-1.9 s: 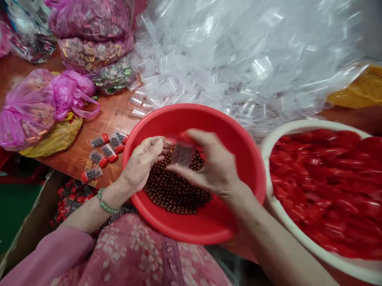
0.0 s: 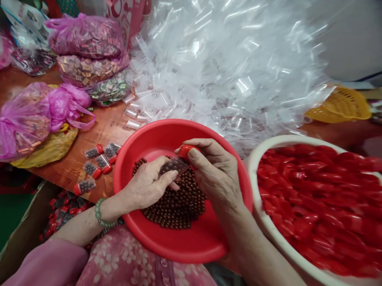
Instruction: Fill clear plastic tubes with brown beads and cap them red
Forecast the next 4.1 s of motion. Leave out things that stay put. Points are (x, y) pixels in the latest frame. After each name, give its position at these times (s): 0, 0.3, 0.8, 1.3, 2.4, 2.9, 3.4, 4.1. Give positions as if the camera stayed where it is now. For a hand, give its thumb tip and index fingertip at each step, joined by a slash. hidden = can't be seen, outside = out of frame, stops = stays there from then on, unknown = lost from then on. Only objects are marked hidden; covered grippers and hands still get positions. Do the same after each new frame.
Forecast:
clear plastic tube of brown beads: (173, 168) (172, 165) (169, 162) (167, 163) (170, 167) (167, 167) (159, 177) (102, 156)
red plastic cap: (186, 151) (186, 153) (193, 154) (177, 151) (173, 155) (172, 154) (161, 164) hidden
left hand: (179, 172)/(179, 174) (178, 171)/(180, 168) (174, 167)/(176, 167) (179, 173)/(184, 167) (184, 176)/(182, 177) (164, 148)/(176, 166) (161, 154)/(164, 163) (97, 137)/(100, 137)
right hand: (187, 152)/(185, 145) (184, 153)/(184, 148) (189, 151)/(190, 146) (176, 149)/(176, 145) (162, 174)/(171, 149) (156, 174)/(169, 151) (151, 178)/(156, 158) (180, 171)/(175, 163)

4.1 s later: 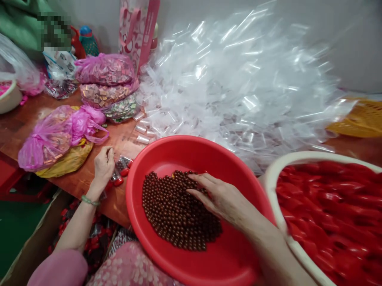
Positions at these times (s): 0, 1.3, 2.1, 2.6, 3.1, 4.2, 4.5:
clear plastic tube of brown beads: hidden (153, 153) hidden hidden (176, 191) (187, 208) (185, 207)
left hand: (111, 150)/(113, 150) (160, 168)/(166, 145) (152, 182)/(158, 175) (157, 181)/(156, 183) (182, 208)/(185, 176) (205, 224)/(203, 211) (208, 225)/(210, 212)
right hand: (191, 186)/(185, 177) (173, 167)/(154, 155) (180, 164)/(181, 167) (163, 212)/(157, 215) (176, 208)/(164, 191) (194, 226)/(183, 198) (191, 213)/(186, 204)

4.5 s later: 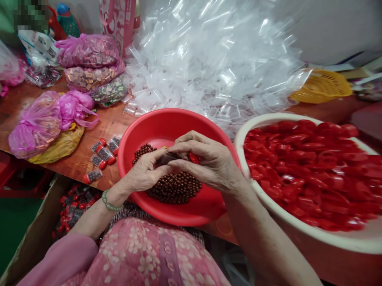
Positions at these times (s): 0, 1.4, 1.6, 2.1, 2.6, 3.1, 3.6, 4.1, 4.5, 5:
clear plastic tube of brown beads: (167, 159) (155, 151) (156, 153) (154, 153) (154, 155) (154, 155) (154, 154) (154, 154) (150, 150) (147, 147)
red plastic cap: hidden (180, 144) (174, 138) (181, 148) (161, 148) (160, 150) (162, 150) (159, 148) (159, 146) (158, 141)
left hand: (184, 167)/(187, 161) (167, 156)/(166, 155) (168, 158)/(165, 157) (166, 157)/(164, 155) (166, 158)/(164, 159) (167, 153)/(164, 161) (172, 159)/(165, 159) (162, 162)/(161, 161) (169, 151)/(170, 156) (164, 144)/(162, 153)
right hand: (171, 161)/(167, 155) (183, 150)/(183, 144) (181, 142)/(176, 137) (193, 151)/(182, 149) (172, 153)/(162, 151) (170, 157)/(160, 155) (169, 156)/(164, 154) (166, 155)/(159, 152) (169, 156)/(163, 151) (170, 150)/(178, 139)

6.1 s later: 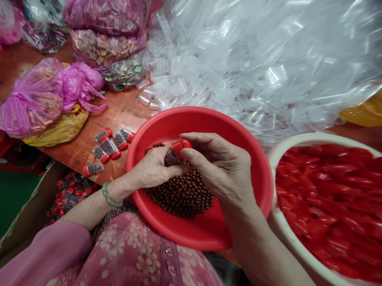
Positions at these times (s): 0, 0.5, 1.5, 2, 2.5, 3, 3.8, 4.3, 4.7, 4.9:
clear plastic tube of brown beads: (173, 157) (169, 158) (167, 158) (168, 166) (152, 162) hidden hidden hidden hidden hidden
red plastic cap: (182, 146) (175, 150) (171, 149) (171, 153) (159, 150) hidden hidden hidden hidden hidden
bunch of empty clear plastic tubes: hidden hidden hidden hidden hidden (145, 88) (145, 88) (155, 83) (151, 111) (148, 114)
left hand: (197, 170)/(181, 167) (181, 167)/(179, 168) (191, 165)/(180, 167) (168, 145)/(171, 154) (151, 141)/(161, 157) (132, 145)/(131, 132) (87, 166)/(86, 164) (170, 85)/(167, 69) (157, 110)/(157, 102) (151, 115)/(151, 107)
right hand: (181, 151)/(181, 138) (177, 155)/(171, 148) (161, 169)/(170, 137) (161, 170)/(165, 145) (154, 173)/(158, 141) (160, 172)/(156, 160) (161, 169)/(157, 162) (166, 176)/(158, 168) (167, 185)/(159, 178) (169, 186)/(162, 180)

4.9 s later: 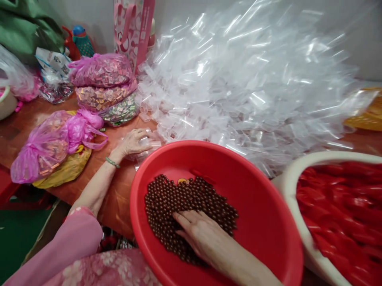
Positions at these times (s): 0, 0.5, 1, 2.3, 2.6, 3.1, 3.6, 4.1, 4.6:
clear plastic tube of brown beads: hidden hidden (167, 187) hidden hidden (186, 197) (186, 186) (176, 175) (160, 213)
red plastic cap: hidden hidden hidden (172, 230) (175, 218) (197, 214) (195, 220) (195, 220) hidden
bunch of empty clear plastic tubes: (148, 147) (140, 147) (135, 143) stops
left hand: (151, 147)/(150, 139) (139, 153)/(139, 147) (164, 187)/(179, 153) (162, 191)/(161, 193) (169, 188)/(176, 185) (188, 216)/(196, 202) (176, 208)/(189, 194) (161, 186)/(168, 172) (159, 184)/(168, 174)
right hand: (181, 225)/(172, 218) (174, 196)/(167, 190) (163, 193)/(164, 184) (174, 220)/(167, 218) (176, 218)/(163, 211) (184, 221)/(176, 209) (188, 196)/(181, 185) (182, 181)/(180, 184) (164, 222)/(154, 212)

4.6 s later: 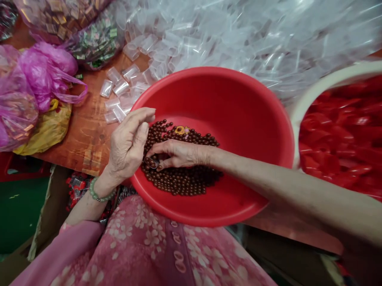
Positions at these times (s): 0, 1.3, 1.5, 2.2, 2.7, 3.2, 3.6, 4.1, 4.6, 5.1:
clear plastic tube of brown beads: (153, 161) (173, 138) (169, 138) (157, 134) (162, 135) (161, 139) (166, 139) (162, 135) stops
red plastic cap: hidden (181, 149) (179, 149) (185, 143) (196, 131) (186, 141) (208, 117) (180, 125) (173, 122) (168, 123)
left hand: (149, 126)/(159, 113) (185, 151)/(187, 143) (183, 151)/(187, 143) (177, 139)/(168, 132) (188, 144)/(178, 138) (191, 144)/(180, 142) (187, 152)/(183, 141) (182, 144)/(177, 137) (185, 145)/(180, 135) (177, 141)/(174, 141)
right hand: (157, 168)/(147, 161) (188, 161)/(186, 151) (186, 159)/(184, 152) (194, 153)/(197, 137) (201, 139)/(212, 128) (179, 150)/(175, 135) (207, 124)/(193, 112) (184, 128)/(174, 126) (177, 120)/(170, 114) (173, 126)/(169, 119)

